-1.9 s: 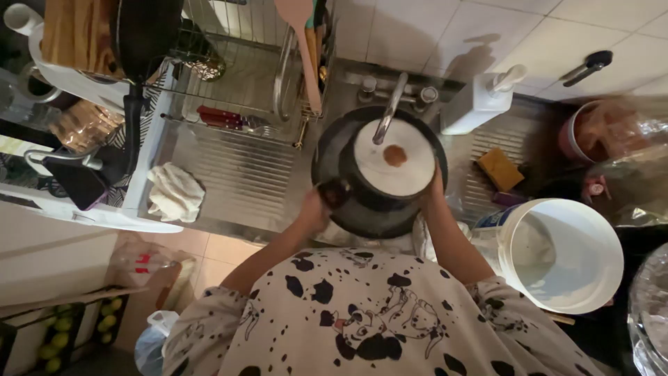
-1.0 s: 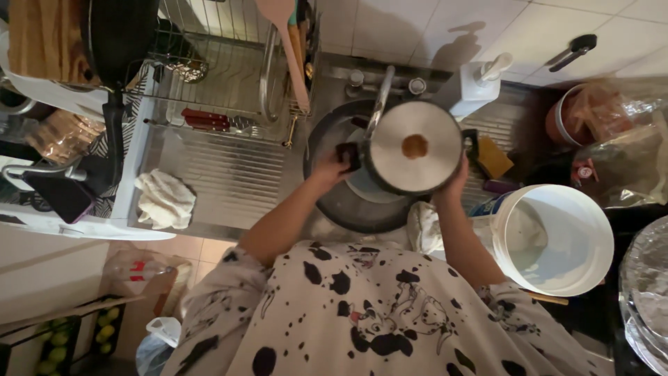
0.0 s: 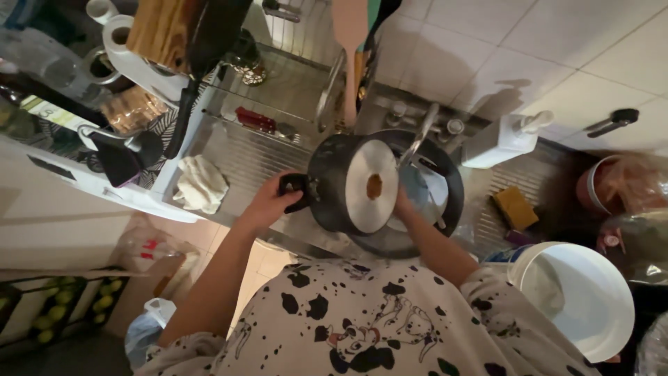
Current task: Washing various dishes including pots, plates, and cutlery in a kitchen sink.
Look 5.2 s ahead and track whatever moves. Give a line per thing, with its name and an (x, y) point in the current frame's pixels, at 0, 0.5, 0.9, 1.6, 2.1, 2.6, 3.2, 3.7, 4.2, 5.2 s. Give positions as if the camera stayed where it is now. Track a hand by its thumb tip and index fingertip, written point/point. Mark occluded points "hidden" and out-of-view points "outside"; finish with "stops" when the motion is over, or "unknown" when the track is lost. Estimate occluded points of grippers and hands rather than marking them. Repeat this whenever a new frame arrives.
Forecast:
dark cooking pot: (353, 185) (363, 168) (392, 196) (410, 43) (316, 36) (298, 15) (244, 53) stops
yellow and green sponge: (515, 208) (515, 208) (515, 208) (515, 208) (515, 208) (515, 208) (557, 227) (487, 192) (530, 160) (395, 171)
left hand: (304, 195)/(301, 176) (315, 195)/(322, 168) (370, 220)/(384, 191) (328, 124)/(350, 100) (279, 74)/(294, 63) (299, 72)/(286, 75) (449, 179)/(440, 154) (495, 217)/(483, 190) (533, 166)/(518, 141) (410, 197)/(377, 192)
right hand: (432, 159)/(424, 162) (422, 186)/(425, 182) (411, 185)/(419, 178) (408, 221)/(414, 215) (405, 216)/(409, 212) (455, 249)/(465, 238) (521, 213)/(551, 191) (479, 192)/(501, 178) (577, 147)/(563, 130) (407, 173)/(397, 168)

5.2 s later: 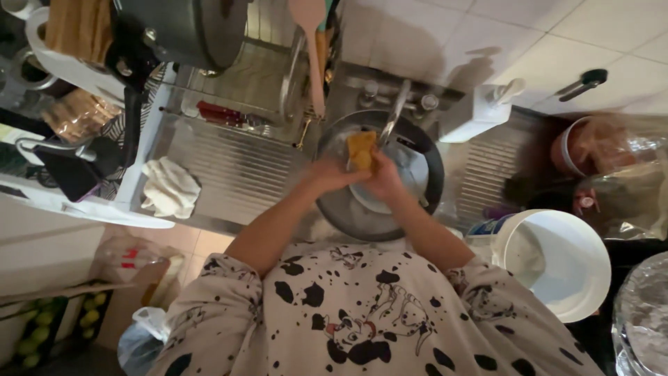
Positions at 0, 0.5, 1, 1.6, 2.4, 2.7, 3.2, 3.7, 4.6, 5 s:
yellow and green sponge: (361, 149) (368, 182) (381, 179) (396, 175) (388, 169) (384, 184) (389, 161) (383, 165) (372, 173) (370, 155)
metal spoon: hidden hidden hidden hidden (364, 177) (358, 182) (371, 174) (314, 200) (254, 184) (254, 184)
dark-handled fork: (405, 190) (405, 190) (405, 190) (405, 190) (405, 190) (405, 190) (405, 190) (405, 190) (345, 165) (361, 173)
left hand: (372, 173)/(342, 172) (350, 176)/(343, 171) (345, 194)/(332, 170) (353, 204)/(347, 196) (368, 184)/(369, 190) (373, 172)/(371, 170) (373, 178)/(370, 183) (324, 198)/(315, 199) (345, 178)/(345, 188) (363, 180)/(363, 185)
right hand: (374, 151)/(364, 146) (363, 197)/(374, 167) (368, 206)/(363, 193) (392, 187)/(407, 168) (379, 180)/(388, 177) (376, 184)/(383, 175) (380, 164)/(389, 153) (369, 178)/(374, 165) (380, 171)/(372, 165) (367, 156)/(367, 170)

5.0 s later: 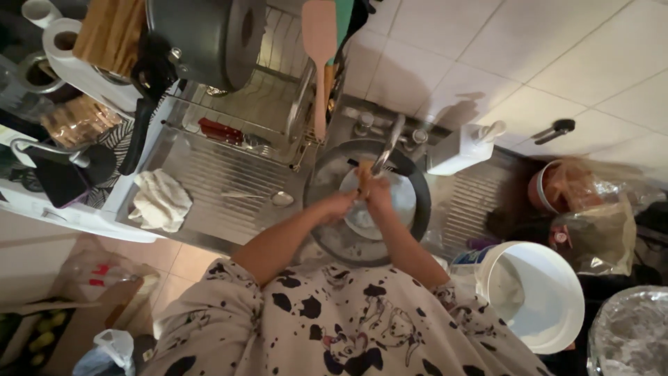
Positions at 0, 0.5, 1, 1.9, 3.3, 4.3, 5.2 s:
yellow and green sponge: (364, 175) (349, 182) (347, 185) (343, 193) (368, 187) (349, 217) (342, 193)
dark-handled fork: (356, 192) (345, 193) (245, 201) (255, 200) stops
dark-handled fork: (357, 164) (357, 164) (357, 164) (333, 191) (277, 203) (252, 208) (252, 208)
dark-handled knife: (390, 168) (390, 168) (390, 168) (390, 168) (390, 168) (333, 200) (355, 179)
left hand: (357, 199)/(356, 203) (350, 206)/(345, 195) (275, 210)/(273, 211) (334, 197)/(335, 186) (273, 219)/(272, 206) (336, 213)/(343, 203) (343, 207)/(342, 219)
right hand: (362, 176)/(361, 189) (349, 185)/(351, 187) (368, 180)/(371, 176) (337, 199)/(333, 185) (363, 183)/(368, 182) (353, 215)/(355, 221) (341, 201)/(336, 187)

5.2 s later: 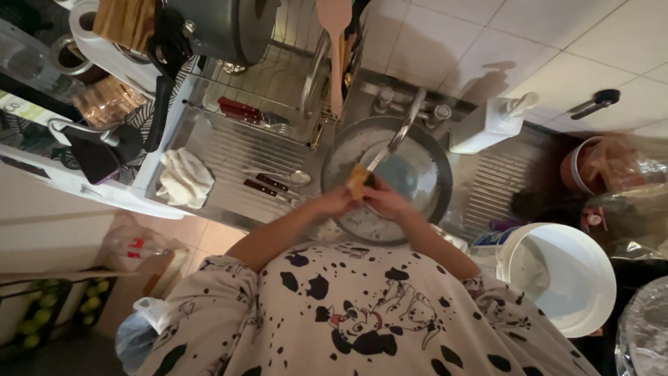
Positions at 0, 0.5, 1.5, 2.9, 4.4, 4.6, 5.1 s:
yellow and green sponge: (360, 181) (412, 146) (496, 196) stops
metal spoon: (281, 175) (281, 175) (281, 175) (281, 175) (367, 185) (363, 190) (377, 189)
dark-handled fork: (277, 185) (277, 185) (277, 185) (277, 185) (364, 184) (357, 182) (367, 190)
dark-handled fork: (267, 191) (267, 191) (267, 191) (267, 191) (360, 202) (354, 200) (368, 196)
dark-handled knife: (371, 167) (362, 189) (372, 181) (382, 187) (397, 188) (389, 187) (402, 182)
left hand: (362, 194)/(361, 207) (365, 186)/(362, 200) (382, 186)/(382, 175) (285, 198)/(288, 172) (379, 193)/(376, 187) (370, 196)/(365, 194) (368, 203)/(364, 197)
right hand: (359, 189)/(355, 175) (406, 143)/(403, 144) (378, 160)/(386, 171) (379, 159)/(375, 174) (388, 157)/(385, 165) (378, 162)/(376, 168) (402, 152)/(396, 157)

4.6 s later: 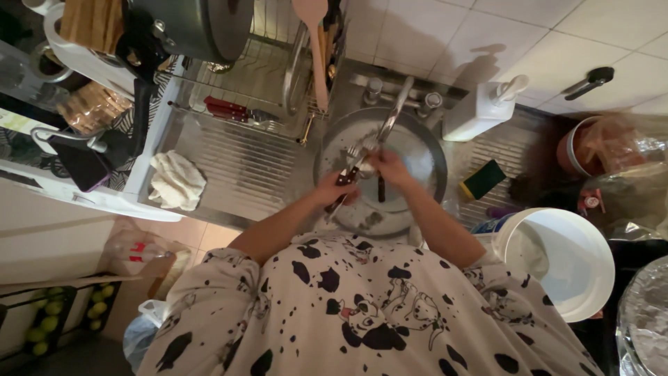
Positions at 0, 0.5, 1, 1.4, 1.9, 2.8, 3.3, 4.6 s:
yellow and green sponge: (482, 180) (482, 180) (482, 180) (482, 180) (482, 180) (482, 180) (510, 172) (403, 147)
translucent blue round lid: (402, 172) (402, 172) (402, 172) (402, 172) (402, 172) (402, 172) (402, 172) (388, 169)
metal spoon: (351, 180) (364, 177) (365, 180) (356, 172) (357, 174) (254, 113) hidden hidden
dark-handled fork: (348, 173) (357, 180) (363, 182) (357, 170) (354, 176) (252, 112) hidden (239, 111)
dark-handled fork: (342, 190) (354, 185) (358, 188) (352, 176) (348, 182) (249, 114) hidden (230, 117)
dark-handled knife: (381, 178) (398, 174) (374, 185) (362, 170) (355, 177) (247, 105) (222, 103) (222, 103)
left hand: (363, 188)/(357, 186) (360, 194)/(357, 189) (375, 173)/(374, 165) (365, 178)/(362, 168) (373, 157)/(377, 168) (260, 120)/(266, 117) (270, 110)/(280, 95) (370, 171)/(360, 140)
right hand: (369, 154)/(367, 160) (393, 143)/(388, 148) (366, 149)/(369, 152) (362, 164)/(357, 170) (387, 196)/(384, 192) (402, 205)/(401, 199) (482, 172)/(515, 166) (408, 157)/(404, 138)

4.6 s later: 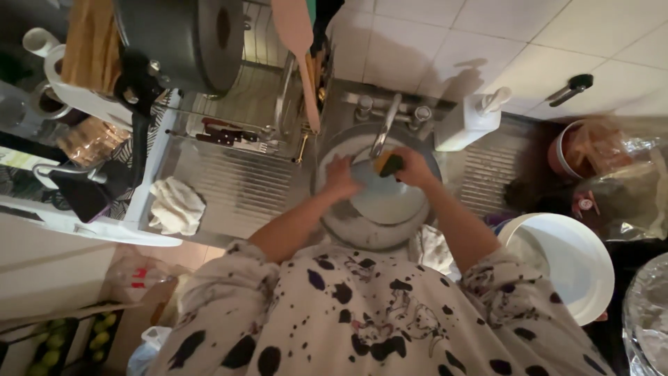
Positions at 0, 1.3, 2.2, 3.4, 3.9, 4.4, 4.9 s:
yellow and green sponge: (389, 164) (385, 158) (468, 194) stops
left hand: (361, 188)/(349, 158) (361, 162)/(365, 165) (336, 161)/(352, 162) (349, 186)/(346, 165) (332, 165)/(347, 173) (355, 163)/(351, 150) (344, 176)/(334, 164)
right hand: (397, 171)/(391, 154) (376, 168)/(387, 149) (434, 181)/(462, 168) (406, 174)/(399, 177) (384, 198)/(385, 191) (403, 193)/(395, 172) (370, 217)/(374, 189)

